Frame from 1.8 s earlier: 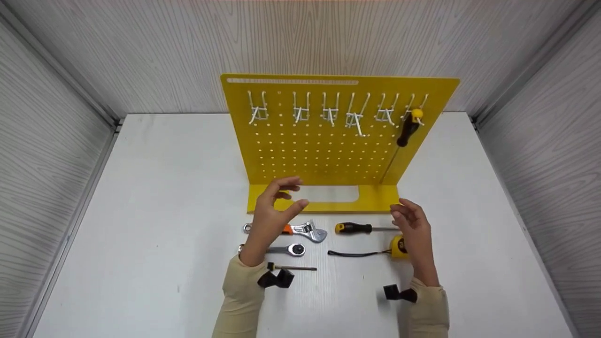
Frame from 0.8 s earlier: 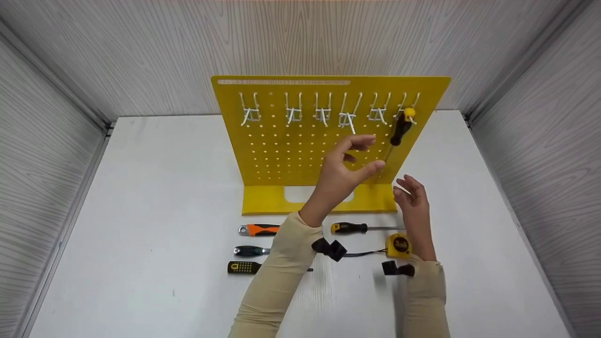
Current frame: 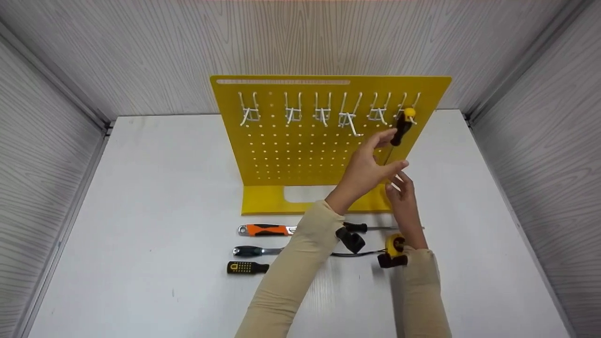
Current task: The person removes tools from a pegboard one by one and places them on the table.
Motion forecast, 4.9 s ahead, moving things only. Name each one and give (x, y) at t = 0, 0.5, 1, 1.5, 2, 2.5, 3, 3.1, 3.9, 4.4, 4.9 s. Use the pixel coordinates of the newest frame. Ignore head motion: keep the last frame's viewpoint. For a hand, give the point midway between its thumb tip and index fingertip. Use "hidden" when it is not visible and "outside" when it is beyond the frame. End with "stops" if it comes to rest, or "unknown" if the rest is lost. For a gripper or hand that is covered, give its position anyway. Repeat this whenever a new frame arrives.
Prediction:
long screwdriver with black and yellow handle: (395, 143) (395, 143) (395, 143) (390, 145) (393, 148) (395, 151) (395, 152) (396, 152) (399, 156) stops
right hand: (387, 172) (377, 173) (374, 174) (367, 175) (366, 184) (369, 191) (369, 192) (369, 192) (374, 195) (377, 200) (378, 201)

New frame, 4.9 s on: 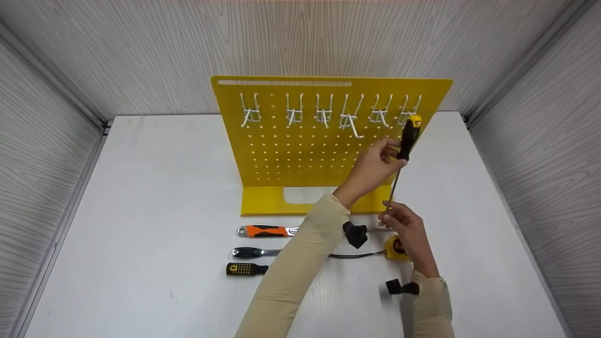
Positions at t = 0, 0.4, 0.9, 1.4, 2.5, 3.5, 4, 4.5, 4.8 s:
long screwdriver with black and yellow handle: (402, 161) (404, 161) (407, 163) (411, 163) (411, 166) (392, 189) (381, 201) (373, 215) (367, 229)
left hand: (400, 150) (402, 151) (406, 153) (408, 154) (406, 155) (378, 173) (361, 187) (348, 204) (340, 219)
right hand: (379, 204) (381, 206) (384, 213) (387, 217) (393, 215) (406, 221) (408, 223) (408, 227) (408, 232)

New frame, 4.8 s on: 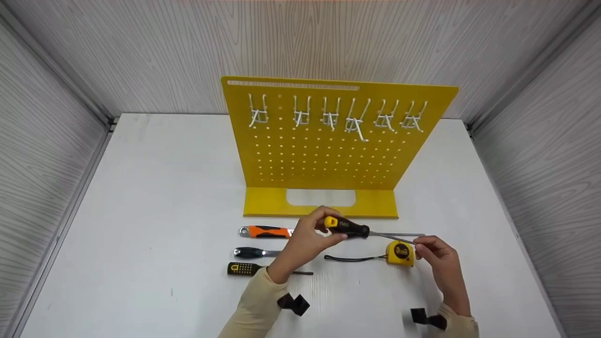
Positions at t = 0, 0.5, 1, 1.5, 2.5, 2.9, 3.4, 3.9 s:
long screwdriver with black and yellow handle: (369, 233) (362, 247) (362, 259) (360, 269) (361, 277) stops
left hand: (342, 222) (334, 242) (331, 256) (329, 267) (330, 277) stops
right hand: (410, 238) (409, 245) (408, 253) (407, 262) (408, 271) (409, 273) stops

